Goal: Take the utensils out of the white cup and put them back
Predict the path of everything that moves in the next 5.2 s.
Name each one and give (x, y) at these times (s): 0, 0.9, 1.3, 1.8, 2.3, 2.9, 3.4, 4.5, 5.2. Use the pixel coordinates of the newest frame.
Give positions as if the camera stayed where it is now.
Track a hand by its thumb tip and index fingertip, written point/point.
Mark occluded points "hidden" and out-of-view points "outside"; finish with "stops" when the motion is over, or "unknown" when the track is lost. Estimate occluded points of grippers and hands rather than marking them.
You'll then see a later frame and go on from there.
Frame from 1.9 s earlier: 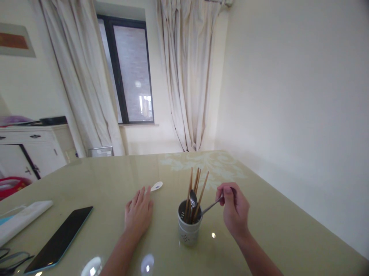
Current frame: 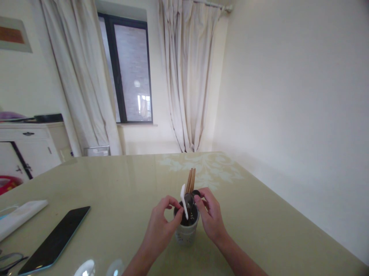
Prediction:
white cup: (187, 227) (187, 227) (187, 227) (187, 227) (186, 223) (191, 222) (220, 185) stops
white ceramic spoon: (184, 201) (160, 213) (167, 202) (186, 216) (193, 199) (223, 178) stops
long metal spoon: (196, 196) (229, 169) stops
left hand: (182, 207)/(180, 209) (157, 209)/(159, 202) (160, 200)/(162, 203) (176, 215)/(181, 216) (189, 221)/(174, 192) (197, 241)/(196, 208) (189, 229)/(188, 210) (183, 215)/(183, 215) (184, 225)/(184, 224)
right hand: (196, 195)/(192, 197) (177, 193)/(178, 195) (184, 190)/(187, 198) (190, 213)/(182, 214) (198, 194)/(192, 194) (183, 232)/(194, 206) (214, 185)/(221, 179) (160, 223)/(158, 217) (162, 229)/(160, 216)

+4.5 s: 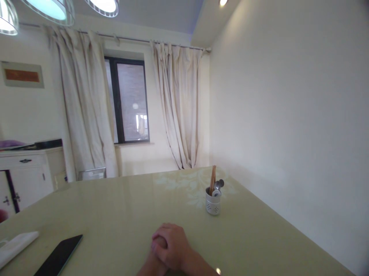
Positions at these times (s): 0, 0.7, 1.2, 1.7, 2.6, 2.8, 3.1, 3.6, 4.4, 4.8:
white cup: (213, 202) (213, 202) (213, 202) (214, 199) (166, 236) (166, 238) (165, 240) (164, 237) stops
bunch of wooden chopsticks: (213, 181) (213, 181) (213, 181) (213, 181) (161, 208) (161, 209) (160, 208) (158, 207) (155, 208) (125, 209)
left hand: (178, 238)/(179, 239) (180, 250)/(180, 249) (182, 249)/(180, 255) (172, 230)/(162, 244) (163, 213)/(163, 209) (164, 213)/(163, 211) (164, 213)/(161, 212) (159, 210)/(162, 209) (162, 212)/(163, 210) (125, 206)/(129, 206)
right hand: (154, 249)/(152, 241) (155, 254)/(154, 241) (162, 236)/(164, 221) (209, 196)/(222, 191) (154, 255)/(164, 221) (154, 258)/(162, 223) (155, 258)/(163, 222) (158, 248)/(165, 215) (162, 250)/(165, 213) (163, 249)/(164, 218)

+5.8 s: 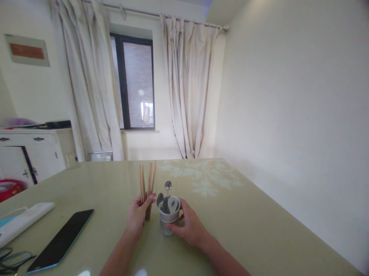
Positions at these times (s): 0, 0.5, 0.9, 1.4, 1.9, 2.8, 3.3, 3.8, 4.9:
metal spoon: (161, 204) (161, 204) (161, 204) (161, 204) (161, 204) (161, 204) (172, 197) (172, 201) (148, 208)
bunch of wooden chopsticks: (148, 192) (152, 198) (153, 203) stops
left hand: (154, 195)/(152, 194) (152, 206)/(152, 207) (150, 207)/(149, 203) (153, 211)/(151, 200) (156, 214)/(156, 203) (156, 210)/(157, 202) (171, 200)/(170, 198) (173, 201)/(171, 200) (165, 195)/(170, 197)

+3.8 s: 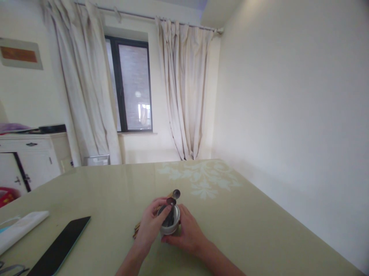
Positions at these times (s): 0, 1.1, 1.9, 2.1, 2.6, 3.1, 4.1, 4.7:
white ceramic spoon: (175, 215) (175, 215) (175, 215) (175, 215) (175, 215) (170, 212) (163, 211) (138, 201)
metal spoon: (170, 207) (152, 205) stops
long metal spoon: (175, 196) (170, 199) (138, 196) (146, 201) (150, 207) stops
left hand: (172, 205)/(170, 204) (163, 199)/(169, 200) (137, 200)/(139, 197) (140, 207)/(148, 203) (165, 202)/(167, 199) (170, 205)/(171, 202) (161, 202)/(161, 203) (134, 202)/(138, 197)

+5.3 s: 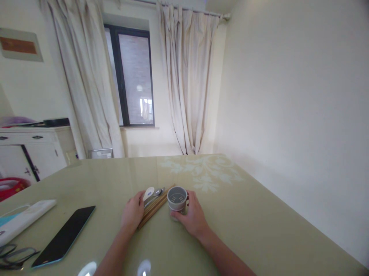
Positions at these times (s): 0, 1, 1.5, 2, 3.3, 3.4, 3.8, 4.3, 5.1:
white cup: (177, 202) (174, 198) (173, 198) (169, 197) (166, 197) (166, 197) (167, 197) (182, 204) (190, 222)
left hand: (141, 197)/(145, 193) (156, 205)/(161, 199) (151, 201)/(153, 198) (158, 204)/(161, 193) (165, 207)/(163, 192) (165, 207)/(163, 192) (166, 208)/(163, 194) (160, 209)/(164, 205) (167, 197)/(170, 198)
right hand: (173, 214)/(180, 193) (178, 208)/(180, 191) (178, 207)/(181, 191) (177, 207)/(178, 193) (184, 197)/(185, 191) (184, 197)/(185, 191) (187, 191)/(184, 190) (192, 188)/(186, 189) (191, 191)/(185, 190)

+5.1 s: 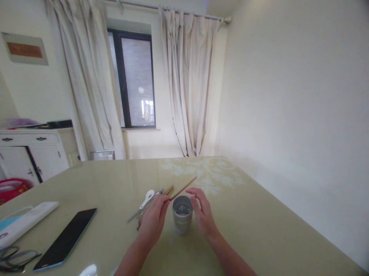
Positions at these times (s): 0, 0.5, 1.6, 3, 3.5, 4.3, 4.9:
wooden chopstick: (175, 196) (203, 192) (194, 199) stops
wooden chopstick: hidden hidden hidden (216, 184) (201, 195) (194, 201) (194, 201)
wooden chopstick: hidden hidden hidden hidden hidden (186, 200) (213, 194)
left hand: (167, 201)/(171, 202) (177, 205)/(177, 195) (155, 210)/(158, 211) (152, 209)/(155, 207) (154, 210)/(155, 210) (179, 208)/(181, 212) (153, 209)/(153, 212)
right hand: (192, 195)/(185, 194) (210, 183)/(204, 189) (193, 189)/(193, 197) (221, 178)/(218, 177) (202, 184)/(201, 190) (190, 193)/(188, 200) (220, 180)/(215, 186)

